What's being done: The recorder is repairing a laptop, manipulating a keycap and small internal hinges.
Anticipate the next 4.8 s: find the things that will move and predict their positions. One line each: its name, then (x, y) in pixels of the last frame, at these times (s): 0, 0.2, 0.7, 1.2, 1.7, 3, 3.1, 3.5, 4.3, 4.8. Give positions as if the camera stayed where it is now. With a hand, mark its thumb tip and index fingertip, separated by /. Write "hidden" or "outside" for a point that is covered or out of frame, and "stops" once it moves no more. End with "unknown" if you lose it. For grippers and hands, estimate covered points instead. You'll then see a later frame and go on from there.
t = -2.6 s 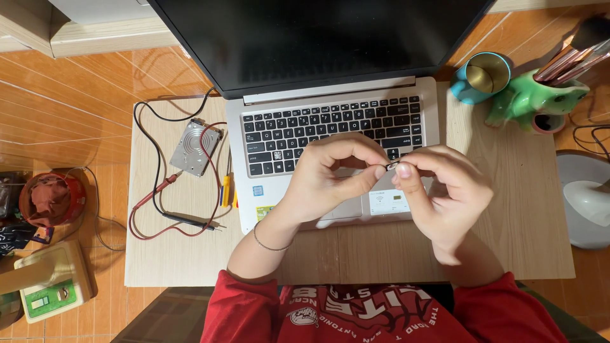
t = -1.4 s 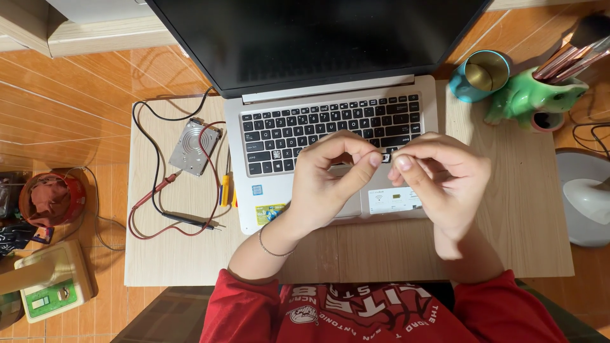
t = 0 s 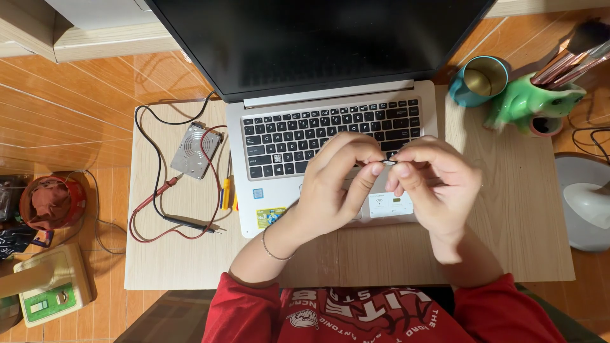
black keycap: (389, 162) (393, 169) (404, 180) (395, 178) (394, 167) (394, 175) (393, 175) (394, 178) (397, 181) (394, 185)
left hand: (380, 165)/(376, 156) (381, 168)/(376, 160) (382, 183)/(381, 169) (387, 184)/(384, 179) (393, 170)/(382, 168) (384, 181)/(378, 175) (384, 178)/(377, 174) (384, 183)/(378, 177) (386, 189)/(392, 181) (385, 192)/(388, 185)
right hand: (403, 165)/(401, 157) (418, 162)/(404, 160) (412, 181)/(409, 181) (397, 181)/(401, 181) (395, 169)/(396, 170) (399, 176)/(406, 174) (399, 175)/(406, 173) (402, 178)/(407, 172) (408, 175)/(410, 177) (403, 180)/(407, 179)

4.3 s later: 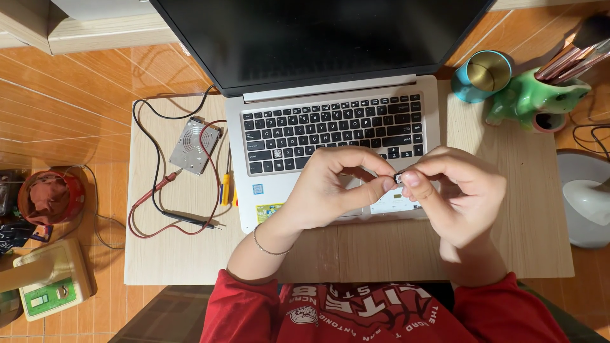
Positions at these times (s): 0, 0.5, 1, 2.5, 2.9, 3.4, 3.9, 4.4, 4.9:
left hand: (386, 187)/(392, 179) (385, 190)/(388, 183) (380, 191)/(378, 186) (383, 178)/(380, 174) (388, 183)/(393, 178) (389, 178)/(384, 170) (381, 180)/(380, 172) (385, 189)/(384, 183) (386, 188)/(384, 181)
right hand: (409, 173)/(411, 175) (404, 177)/(408, 177) (396, 181)/(404, 179) (396, 177)/(408, 179) (409, 176)/(414, 184) (397, 169)/(410, 176) (400, 183)/(403, 173) stops

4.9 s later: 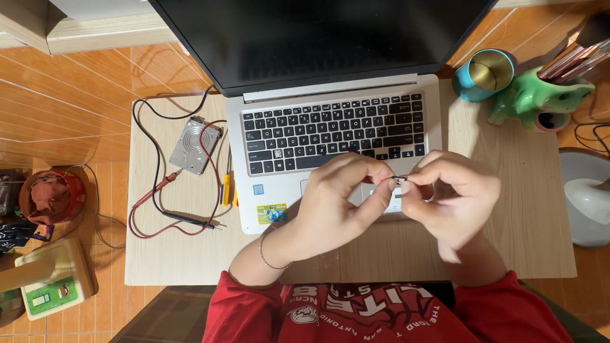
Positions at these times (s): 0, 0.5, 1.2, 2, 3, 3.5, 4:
black keycap: (400, 178) hidden hidden hidden (333, 149) hidden hidden
left hand: (387, 185)/(386, 178) (384, 210)/(400, 196) (312, 102)/(312, 97) (278, 137)/(279, 131) (329, 155)/(331, 151) (336, 154)/(338, 153) (344, 160)/(342, 157)
right hand: (403, 183)/(415, 181) (412, 191)/(416, 194) (365, 187)/(361, 180) (441, 162)/(440, 152) (340, 146)/(338, 142) (357, 115)/(360, 101) unknown

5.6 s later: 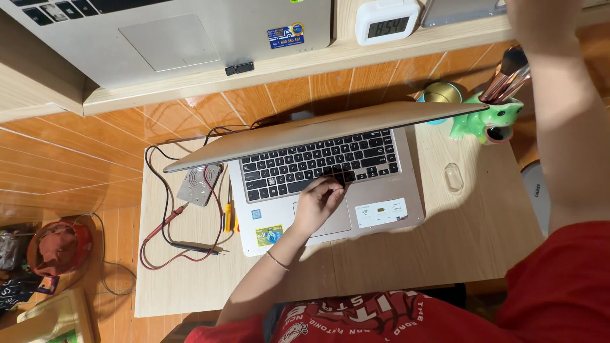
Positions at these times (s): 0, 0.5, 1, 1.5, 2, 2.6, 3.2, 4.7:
silver laptop: (322, 157) (322, 157) (322, 157) (322, 157) (322, 157) (314, 159) (309, 129) (308, 133)
right hand: (553, 5)/(559, 6) (559, 4)/(563, 7) (385, 43)/(358, 27) (389, 48)/(370, 29) (419, 45)/(408, 26) (332, 157)/(323, 113) (310, 79)/(307, 16) (381, 172)/(398, 141)

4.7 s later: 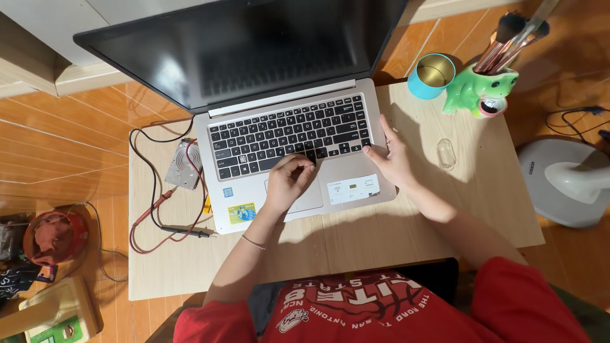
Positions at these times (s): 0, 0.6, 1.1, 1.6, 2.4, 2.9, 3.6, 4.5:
black keycap: hidden (327, 159) (336, 168) (359, 179) (358, 174) (361, 169) (354, 176) (354, 177)
small key hinge frame: hidden hidden hidden (352, 185) (342, 175) (344, 176) hidden (332, 168)
left hand: (311, 167)/(310, 165) (320, 164)/(323, 161) (326, 172)/(330, 166) (339, 186)/(346, 179) (337, 179)/(340, 175) (333, 179)/(336, 173) (335, 178)/(336, 176) (320, 170)/(317, 166)
right hand: (365, 149)/(382, 115) (340, 161)/(333, 151) (346, 170)/(340, 159) (362, 181)/(366, 167) (370, 175)/(361, 181) (368, 170)/(368, 179) (364, 182)/(358, 186) (361, 176)/(359, 181)

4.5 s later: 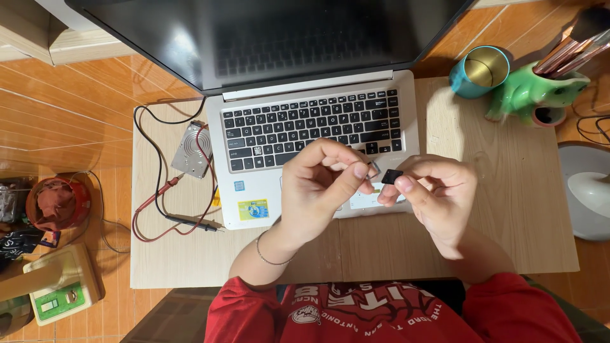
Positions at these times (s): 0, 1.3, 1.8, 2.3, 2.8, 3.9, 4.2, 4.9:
black keycap: (392, 177) (395, 174) (386, 179) (382, 180) (384, 183) (397, 188) (396, 189) (392, 188)
left hand: (359, 170)/(356, 165) (365, 182)/(366, 166) (365, 183)/(370, 173) (368, 189)/(371, 177) (368, 189)/(371, 178) (381, 194)/(385, 185) (379, 192)/(382, 186) (385, 190)/(375, 192)
right hand: (401, 178)/(396, 183) (400, 176)/(402, 179) (392, 182)/(391, 183) (393, 184)/(386, 185) (394, 186)/(389, 187) (401, 191)/(403, 186) stops

